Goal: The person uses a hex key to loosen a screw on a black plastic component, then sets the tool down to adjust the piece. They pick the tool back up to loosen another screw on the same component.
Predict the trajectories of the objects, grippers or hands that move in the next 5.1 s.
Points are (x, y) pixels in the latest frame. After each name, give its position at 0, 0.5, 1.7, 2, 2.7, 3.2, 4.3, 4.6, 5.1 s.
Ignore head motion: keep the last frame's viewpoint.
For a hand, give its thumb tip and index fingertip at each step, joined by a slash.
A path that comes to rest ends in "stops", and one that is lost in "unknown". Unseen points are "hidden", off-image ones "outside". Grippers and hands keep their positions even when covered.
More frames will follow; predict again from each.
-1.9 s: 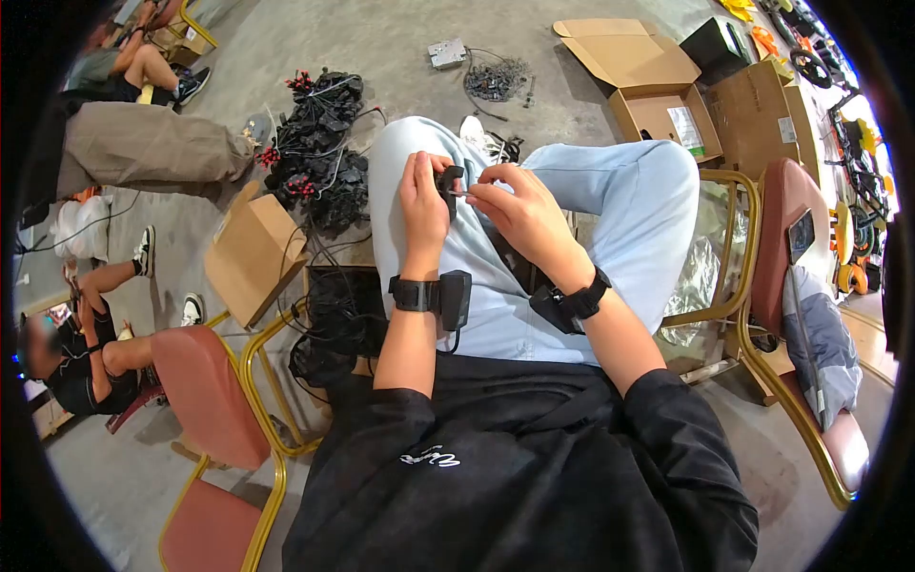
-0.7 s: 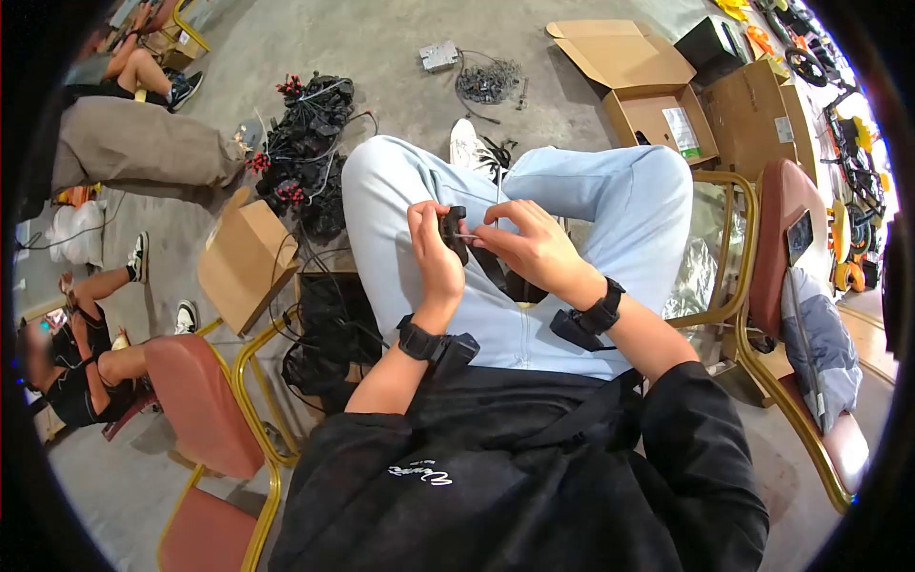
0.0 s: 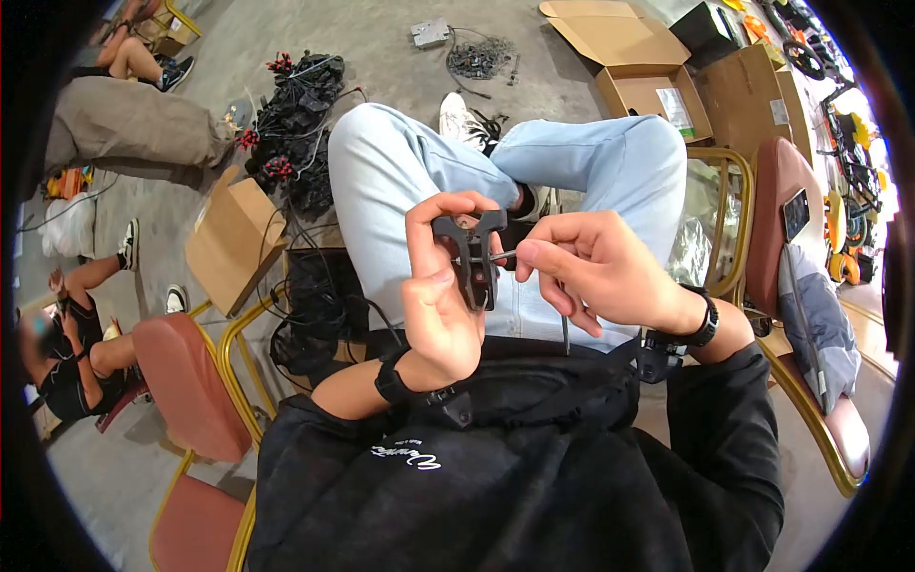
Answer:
black plastic component with cable: (472, 256) (476, 311) (511, 216) (509, 220) (501, 209) (476, 182) (498, 150) (479, 153) (477, 156)
silver hex key: (559, 283) (571, 354) (565, 265) (567, 263) (548, 232) (543, 199) (551, 167) (539, 152) (540, 155)
left hand: (440, 275)/(460, 194) (502, 342)/(455, 221) (530, 236)/(506, 157) (537, 239)/(501, 158) (533, 231)/(508, 166) (493, 210)/(477, 143) (518, 174)/(506, 118) (505, 172)/(486, 119) (500, 173)/(482, 123)
right hand: (524, 246)/(529, 283) (546, 295)/(532, 348) (567, 223)/(539, 253) (570, 223)/(544, 256) (543, 243)/(541, 224) (529, 209)/(522, 184) (541, 178)/(529, 153) (527, 182)/(507, 154) (533, 184)/(511, 158)

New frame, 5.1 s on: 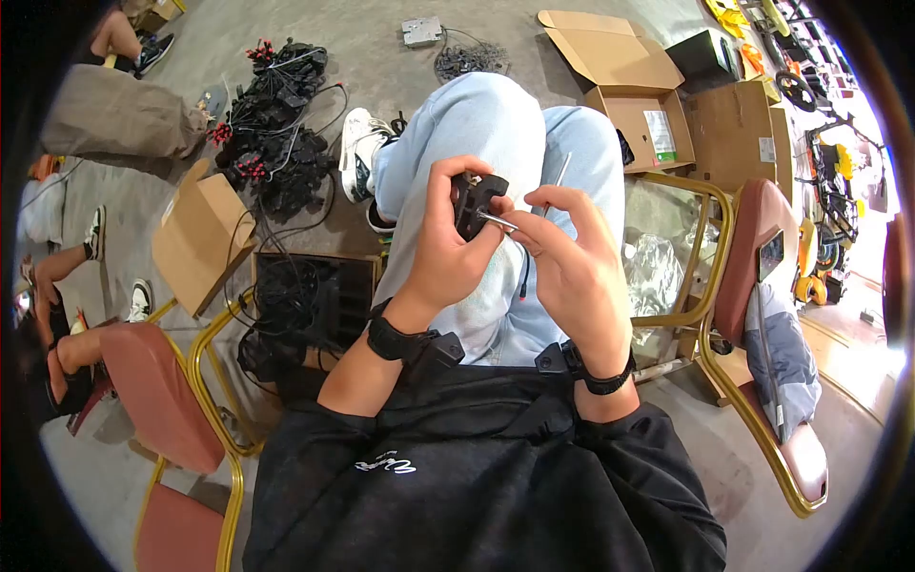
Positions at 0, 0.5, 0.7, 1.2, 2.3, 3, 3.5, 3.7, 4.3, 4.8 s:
black plastic component with cable: (475, 202) (414, 209) (282, 301) (361, 369) (367, 341) (396, 324) (540, 185) (504, 194) (485, 193) (494, 186)
silver hex key: (543, 213) (582, 229) (622, 328) (601, 375) (617, 308) (616, 296) (649, 292) (686, 260) (543, 201) (530, 204)
left hand: (497, 221)/(485, 167) (442, 226)/(426, 174) (300, 291)/(326, 264) (399, 392)/(386, 369) (392, 354)/(388, 340) (432, 329)/(418, 321) (536, 126)/(583, 140) (494, 140)/(540, 158) (465, 146)/(498, 143) (478, 138)/(503, 142)
right hand: (532, 240)/(514, 215) (586, 233)/(570, 246) (628, 294)/(626, 304) (585, 382)/(590, 372) (608, 302)/(605, 310) (604, 288)/(600, 296) (648, 294)/(636, 297) (690, 267)/(668, 258) (547, 212)/(537, 205) (528, 213)/(521, 194)

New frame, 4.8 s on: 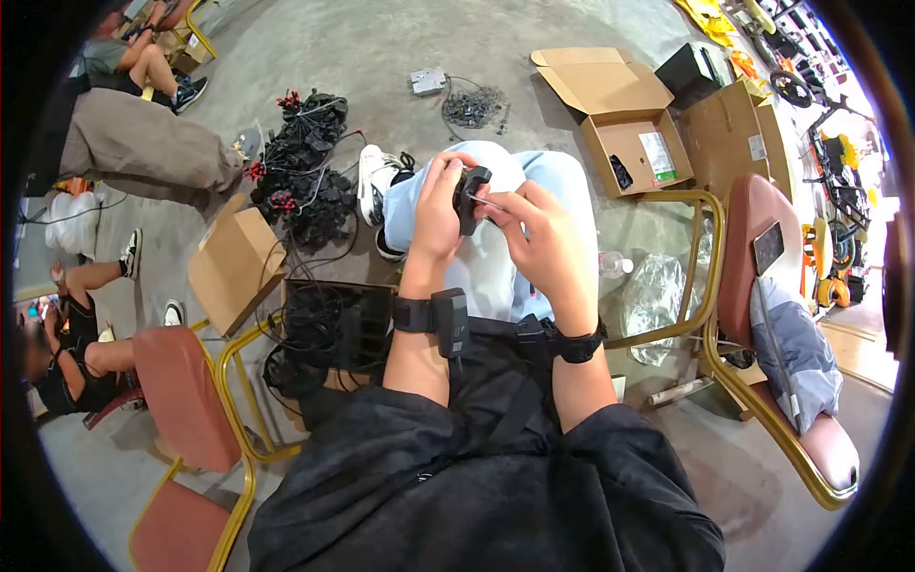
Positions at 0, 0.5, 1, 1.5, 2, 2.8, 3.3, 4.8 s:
black plastic component with cable: (469, 197) (465, 194) (465, 201) (478, 201) (477, 201) (477, 202) (463, 211) (587, 161)
silver hex key: (493, 206) (500, 236) (493, 209) (493, 207) (497, 200) (486, 207) (489, 224) (600, 200)
left hand: (453, 160)/(473, 162) (447, 163)/(465, 161) (454, 166)/(474, 168) (465, 164)/(485, 168) (462, 165)/(483, 167) (467, 165)/(487, 163) (443, 156)/(459, 171) (330, 188)/(400, 107)
right hand: (493, 213)/(486, 199) (492, 210)/(484, 221) (483, 216)/(484, 208) (489, 216)/(497, 215) (501, 203)/(494, 220) (492, 213)/(485, 221) (477, 220)/(476, 228) (560, 195)/(577, 182)

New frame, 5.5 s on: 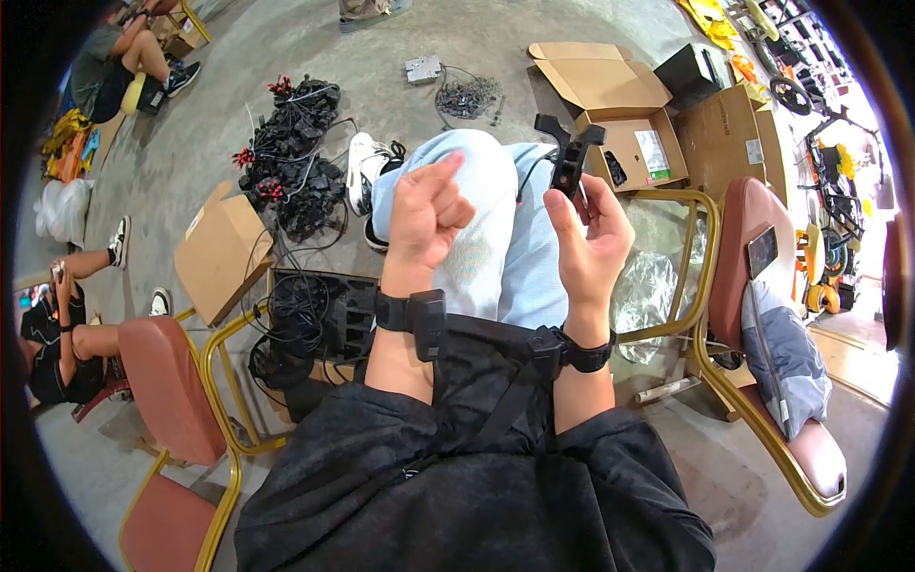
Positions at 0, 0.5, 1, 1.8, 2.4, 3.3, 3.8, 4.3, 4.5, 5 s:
black plastic component with cable: (569, 157) (513, 168) (479, 184) (467, 176) (470, 186) (486, 180) stops
silver hex key: (583, 197) (540, 206) (507, 203) (530, 184) (516, 205) (521, 197) (522, 196) (521, 222) (516, 191) (519, 199)
left hand: (433, 149)/(413, 203) (524, 183)/(495, 161) (524, 209)/(524, 174) (500, 216)/(503, 187) (477, 223)/(487, 200) (501, 212)/(508, 204) (519, 195)/(502, 136) (511, 198)/(512, 150) (502, 191)/(507, 144) (502, 193)/(512, 150)
right hand: (542, 196)/(562, 179) (502, 209)/(531, 228) (466, 220)/(506, 227) (524, 196)/(521, 196) (506, 206)/(502, 187) (523, 210)/(512, 184) (514, 205)/(512, 185) (511, 201)/(505, 198) (518, 194)/(515, 185) (512, 202)/(512, 186)

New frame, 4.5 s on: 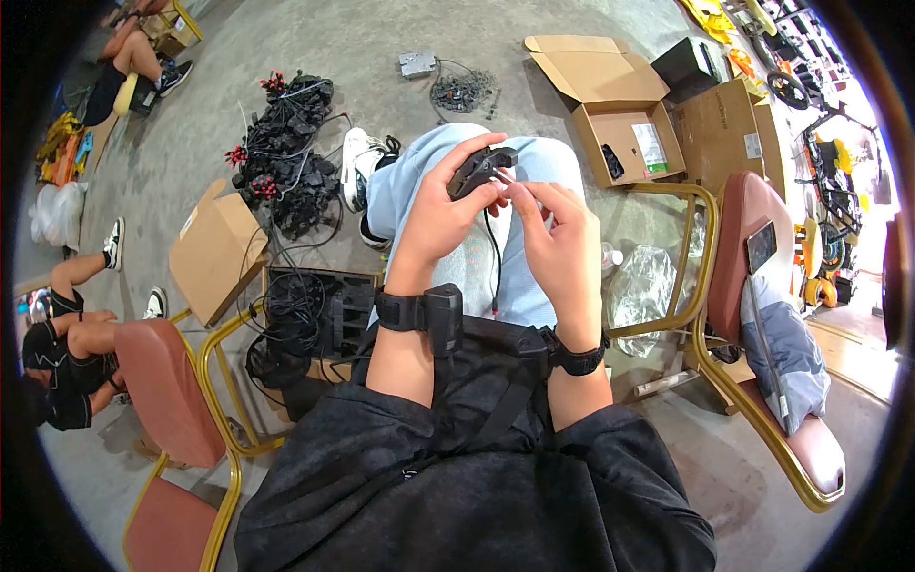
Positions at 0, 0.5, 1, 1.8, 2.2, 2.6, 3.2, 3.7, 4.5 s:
silver hex key: (515, 187) (518, 195) (517, 199) (529, 185) (543, 196) (517, 184) (544, 178) (517, 182) (520, 186)

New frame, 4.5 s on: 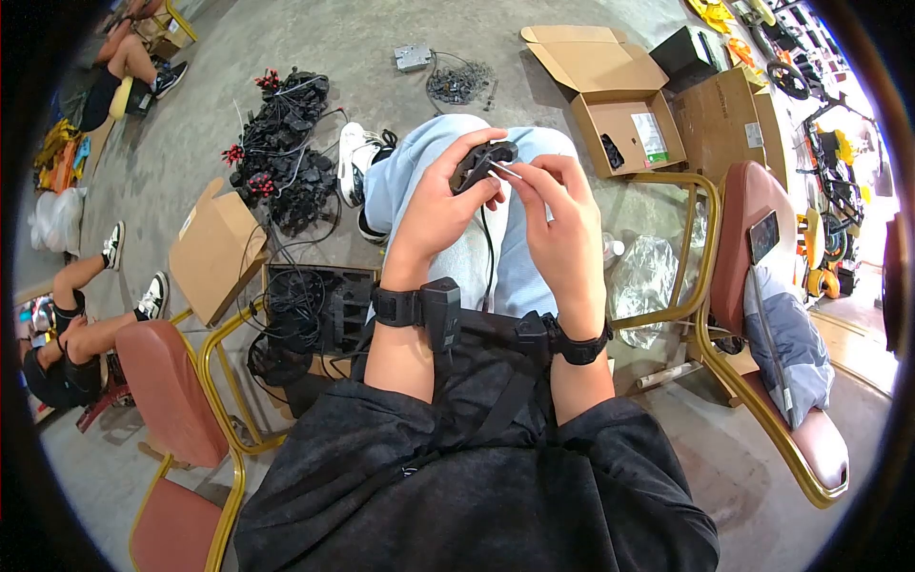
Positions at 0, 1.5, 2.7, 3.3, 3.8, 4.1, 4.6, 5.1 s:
silver hex key: (516, 176) (515, 173) (530, 175) (519, 177) (518, 173) (543, 171) (519, 174) (537, 192)

